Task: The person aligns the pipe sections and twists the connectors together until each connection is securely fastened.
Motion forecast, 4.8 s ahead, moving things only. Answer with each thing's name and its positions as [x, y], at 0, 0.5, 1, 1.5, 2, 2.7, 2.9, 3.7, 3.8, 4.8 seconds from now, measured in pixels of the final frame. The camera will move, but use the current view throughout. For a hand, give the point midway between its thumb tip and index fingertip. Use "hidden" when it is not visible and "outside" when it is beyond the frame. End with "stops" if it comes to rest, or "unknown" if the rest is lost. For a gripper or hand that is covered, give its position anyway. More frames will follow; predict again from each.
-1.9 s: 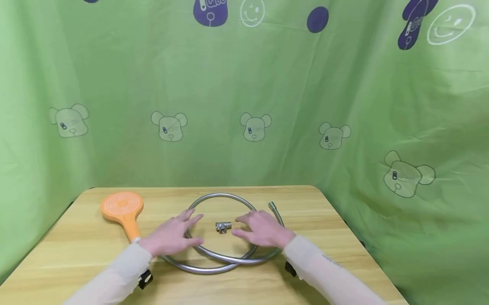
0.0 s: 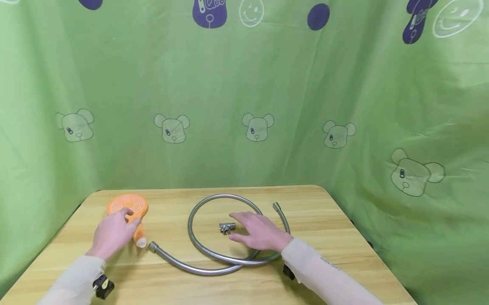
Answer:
left hand: [150, 215] [144, 220] [144, 223] [147, 219] [151, 219] stops
right hand: [241, 223] [241, 225] [240, 226] [232, 229] [220, 231] [204, 235] [198, 237] [184, 250] [182, 251] [179, 257]

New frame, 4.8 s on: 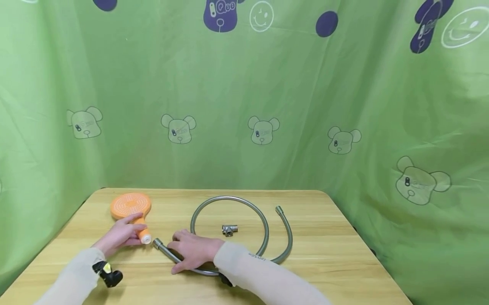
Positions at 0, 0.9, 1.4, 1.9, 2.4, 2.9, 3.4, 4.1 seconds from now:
orange shower head: [133, 211] [130, 207] [126, 202] [122, 199] stops
left hand: [157, 219] [158, 219] [156, 213] [154, 210] stops
right hand: [182, 257] [184, 254] [184, 252] [187, 250] [184, 249] [182, 247] [179, 242] [179, 235]

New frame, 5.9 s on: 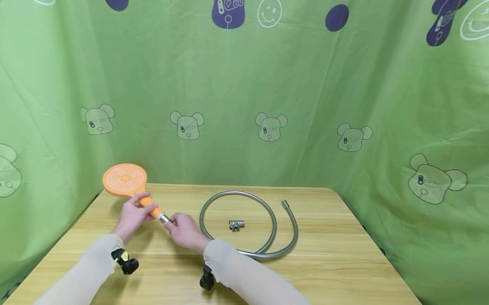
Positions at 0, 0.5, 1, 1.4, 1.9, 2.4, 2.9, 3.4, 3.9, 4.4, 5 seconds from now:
right hand: [179, 224] [179, 223] [180, 222] [182, 219] [178, 223] [181, 219] [181, 216] [176, 219] [178, 217] stops

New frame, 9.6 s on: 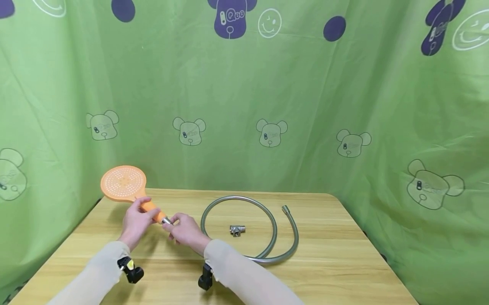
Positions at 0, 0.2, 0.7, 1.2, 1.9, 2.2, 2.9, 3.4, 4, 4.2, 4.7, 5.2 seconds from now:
orange shower head: [129, 191] [130, 191] [133, 192] [134, 195] [137, 201] [138, 202] [139, 206] stops
left hand: [169, 203] [169, 203] [170, 205] [170, 208] [170, 213] [170, 213] [171, 216] [172, 217] [172, 217] [170, 216] [179, 209] [194, 208]
right hand: [179, 225] [180, 225] [188, 223] [198, 222] [209, 221] [213, 221] [222, 220] [226, 218] [234, 218] [237, 217] [249, 215] [259, 209]

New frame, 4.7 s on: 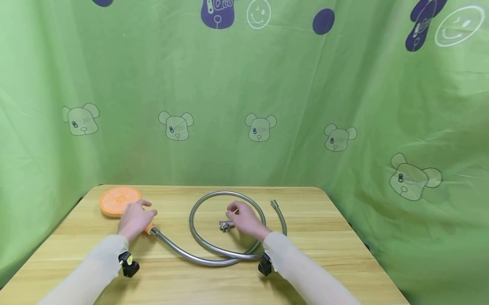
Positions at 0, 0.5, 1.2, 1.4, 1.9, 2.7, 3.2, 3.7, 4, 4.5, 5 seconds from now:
left hand: [167, 207] [183, 206] [203, 206] [207, 207] [216, 210] [227, 214] [232, 219] [238, 223] [238, 224] stops
right hand: [239, 210] [249, 204] [264, 203] [269, 204] [276, 206] [289, 208] stops

